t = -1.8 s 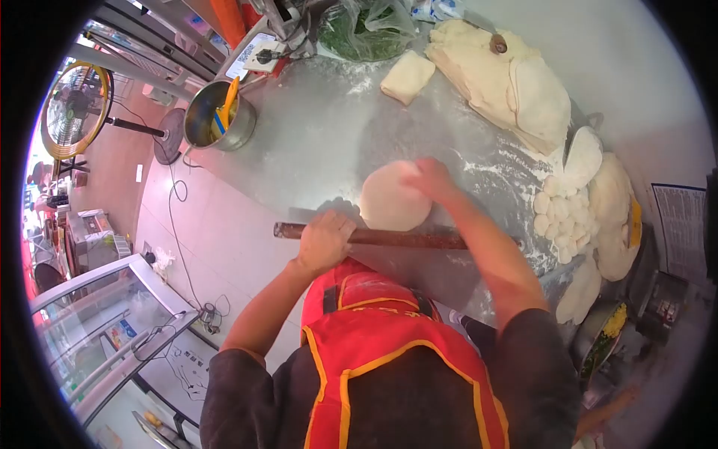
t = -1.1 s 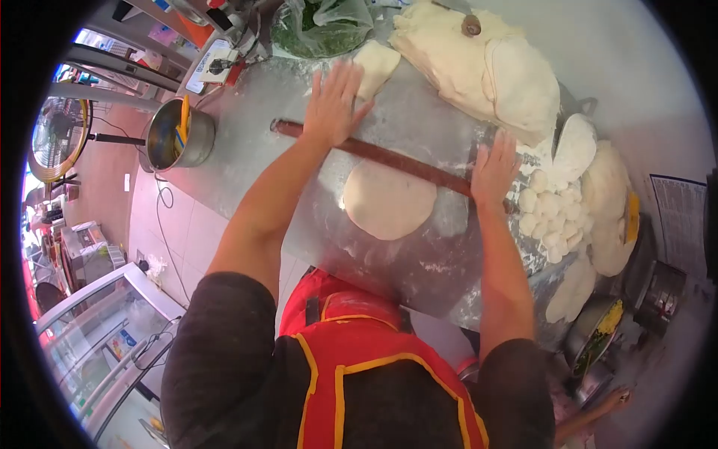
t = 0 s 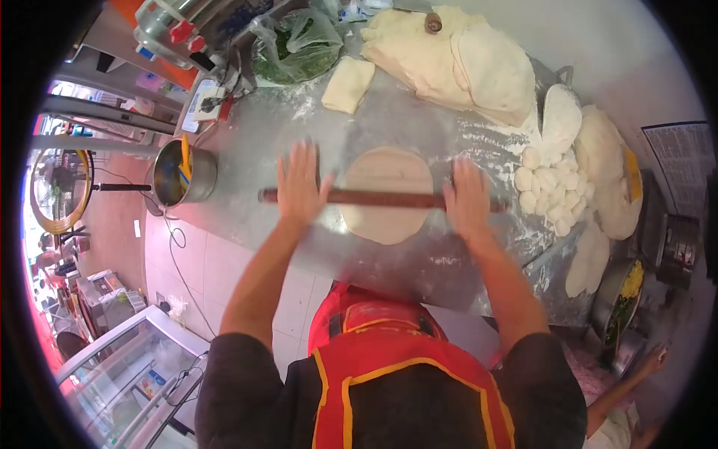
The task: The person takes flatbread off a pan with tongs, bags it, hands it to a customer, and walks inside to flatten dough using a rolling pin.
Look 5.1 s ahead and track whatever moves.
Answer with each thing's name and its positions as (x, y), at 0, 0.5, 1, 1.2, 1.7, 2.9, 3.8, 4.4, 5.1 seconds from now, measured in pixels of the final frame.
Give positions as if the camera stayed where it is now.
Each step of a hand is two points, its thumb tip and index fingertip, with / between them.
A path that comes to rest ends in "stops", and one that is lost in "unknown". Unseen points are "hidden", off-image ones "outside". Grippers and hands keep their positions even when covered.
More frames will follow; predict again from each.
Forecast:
long wooden rolling pin: (384, 199) (322, 187) (385, 180) (385, 180) (385, 180) (329, 248) (335, 267) (390, 309) (282, 225)
round flat dough sheet: (386, 193) (391, 222) (443, 210) (508, 161) (451, 249) (394, 212) stops
left hand: (329, 176)/(312, 145) (278, 243)/(268, 231) (406, 190)/(403, 181) (459, 152)/(466, 145) (406, 276)/(421, 267) (309, 292)/(294, 286) (319, 315)/(306, 311) (358, 338)/(346, 335) (285, 304)/(274, 303)
right hand: (448, 186)/(460, 160) (406, 179)/(413, 157) (461, 185)/(457, 173) (514, 176)/(513, 164) (460, 286)/(456, 275) (355, 177)/(354, 146) (378, 219)/(375, 186) (433, 269)/(431, 240) (306, 170)/(296, 143)

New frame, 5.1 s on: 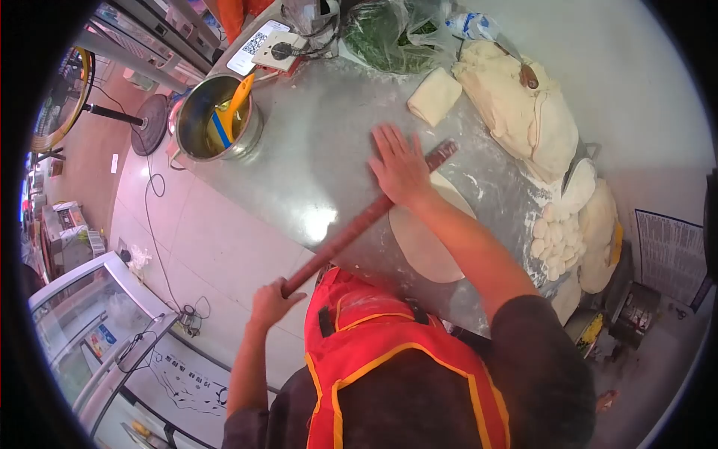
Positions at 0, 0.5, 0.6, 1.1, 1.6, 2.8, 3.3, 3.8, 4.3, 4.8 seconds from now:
long wooden rolling pin: (359, 224) (416, 277) (430, 290) (380, 185) (434, 150) (364, 163) (367, 204) (437, 293) (411, 262) (404, 245)
round flat dough sheet: (432, 228) (432, 228) (432, 228) (427, 222) (451, 233) (435, 239) (435, 242) (448, 211) stops
left hand: (306, 298)/(289, 294) (347, 327)/(329, 322) (357, 333)/(340, 327) (331, 233)/(319, 223) (456, 208)/(454, 197) (320, 234)/(303, 213) (320, 282)/(309, 274) (379, 330)/(370, 321) (359, 322)/(344, 316) (353, 313)/(337, 308)
right hand: (380, 168)/(381, 137) (427, 234)/(433, 209) (443, 262)/(450, 239) (472, 242)/(482, 234) (500, 249)/(503, 242) (416, 264)/(433, 236) (416, 251)/(423, 222) (486, 263)/(498, 241) (432, 211)/(428, 187) (423, 199)/(419, 169)

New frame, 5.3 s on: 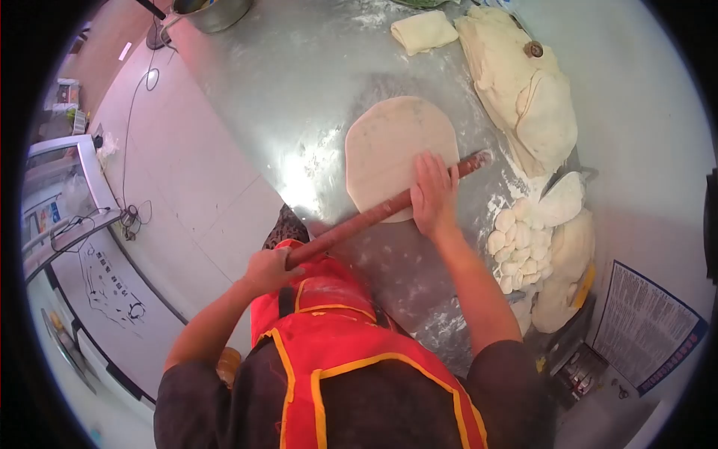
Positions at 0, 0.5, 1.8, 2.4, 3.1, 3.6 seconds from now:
long wooden rolling pin: (372, 216) (348, 183) (298, 83) stops
round flat dough sheet: (401, 155) (401, 155) (354, 119) (554, 117) stops
folded rectangular dough piece: (424, 31) (424, 31) (424, 31) (436, 30) (427, 45) (482, 75)
left hand: (301, 271)/(287, 260) (273, 252)/(264, 244) (378, 108)/(384, 98) (481, 41)/(475, 19) (429, 39)/(419, 30) (487, 83)/(487, 61)
right hand: (413, 189)/(421, 160) (360, 131)/(359, 98) (342, 142)/(343, 130) (530, 191)/(541, 191) (430, 152)/(458, 139) (479, 183)/(480, 171)

